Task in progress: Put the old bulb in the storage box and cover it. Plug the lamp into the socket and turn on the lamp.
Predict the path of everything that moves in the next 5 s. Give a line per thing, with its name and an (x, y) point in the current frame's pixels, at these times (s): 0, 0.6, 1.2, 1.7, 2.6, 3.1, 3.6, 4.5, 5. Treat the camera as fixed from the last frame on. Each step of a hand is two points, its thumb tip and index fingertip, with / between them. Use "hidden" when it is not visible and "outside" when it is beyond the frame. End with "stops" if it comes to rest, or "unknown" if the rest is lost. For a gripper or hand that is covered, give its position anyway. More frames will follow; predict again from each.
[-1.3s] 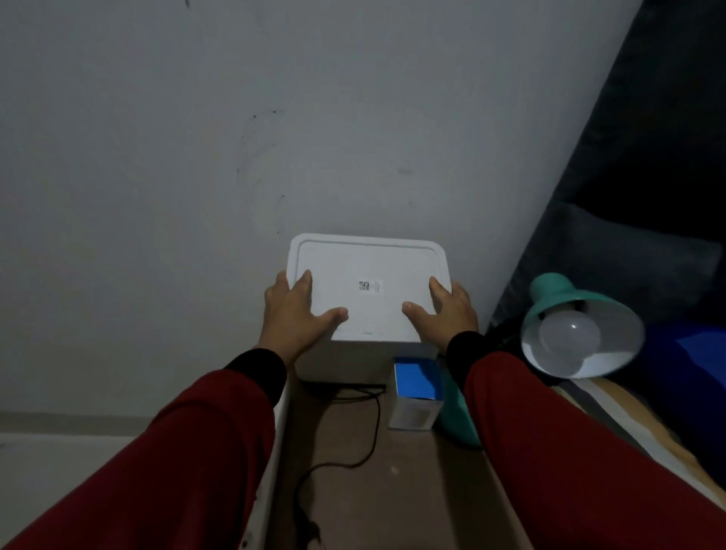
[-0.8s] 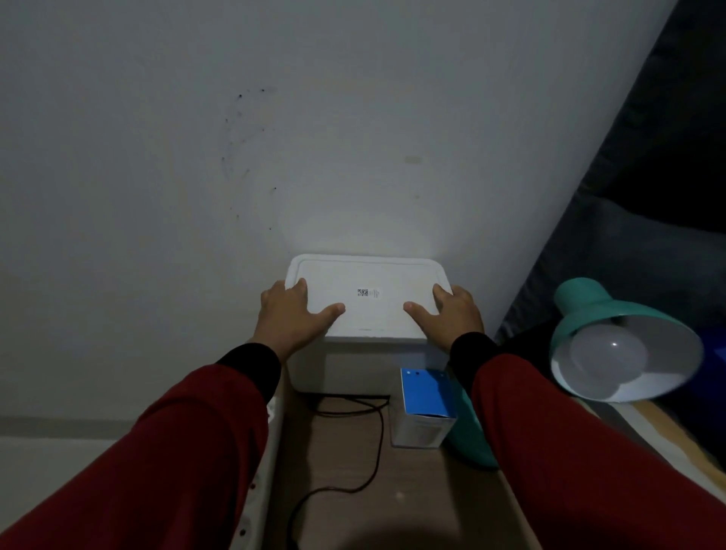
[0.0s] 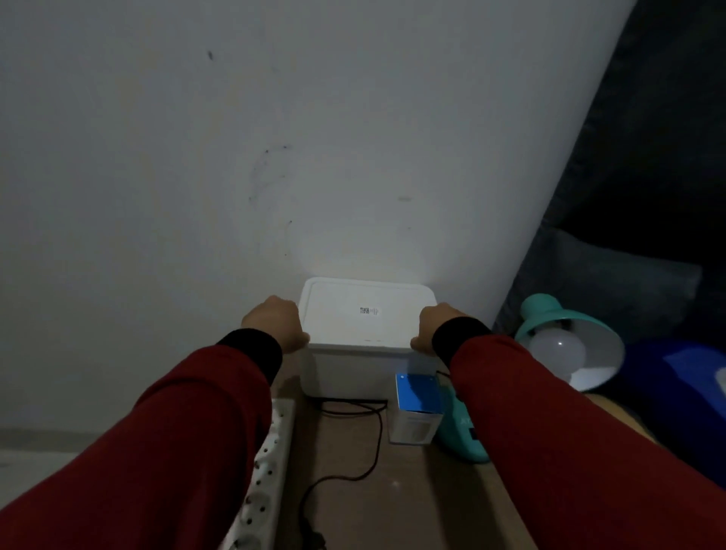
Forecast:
black lamp plug with cord: (312, 539) (312, 539) (313, 529) (292, 457) (263, 474) (259, 480) (265, 478) (276, 473) (276, 473)
left hand: (304, 331)/(281, 323) (253, 463)/(227, 441) outside/(230, 511) outside/(235, 499) outside/(235, 495) (270, 549)/(234, 492) (288, 503)/(276, 470) (479, 474)/(462, 423) (469, 481)/(453, 438)
right hand: (419, 337)/(429, 328) (314, 467)/(327, 428) (293, 548)/(312, 498) (291, 474)/(300, 415) (259, 476)/(263, 462) (280, 499)/(255, 460) (367, 530)/(374, 502) (477, 492)/(477, 445) (481, 474)/(476, 446)

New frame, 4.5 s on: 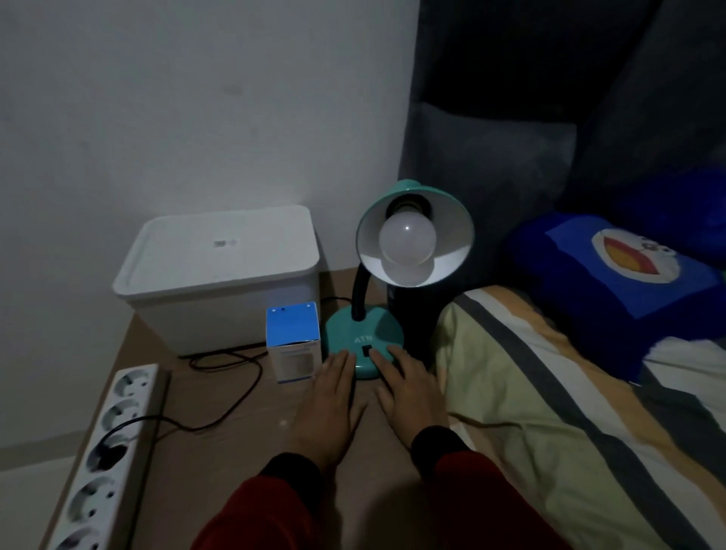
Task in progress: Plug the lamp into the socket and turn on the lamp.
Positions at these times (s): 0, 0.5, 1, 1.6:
left hand: (369, 391)/(351, 344) (362, 401)/(349, 362) (363, 398)/(350, 355) (364, 397)/(349, 349)
right hand: (375, 409)/(373, 362) (374, 390)/(371, 363) (374, 389)/(375, 366) (378, 379)/(366, 337)

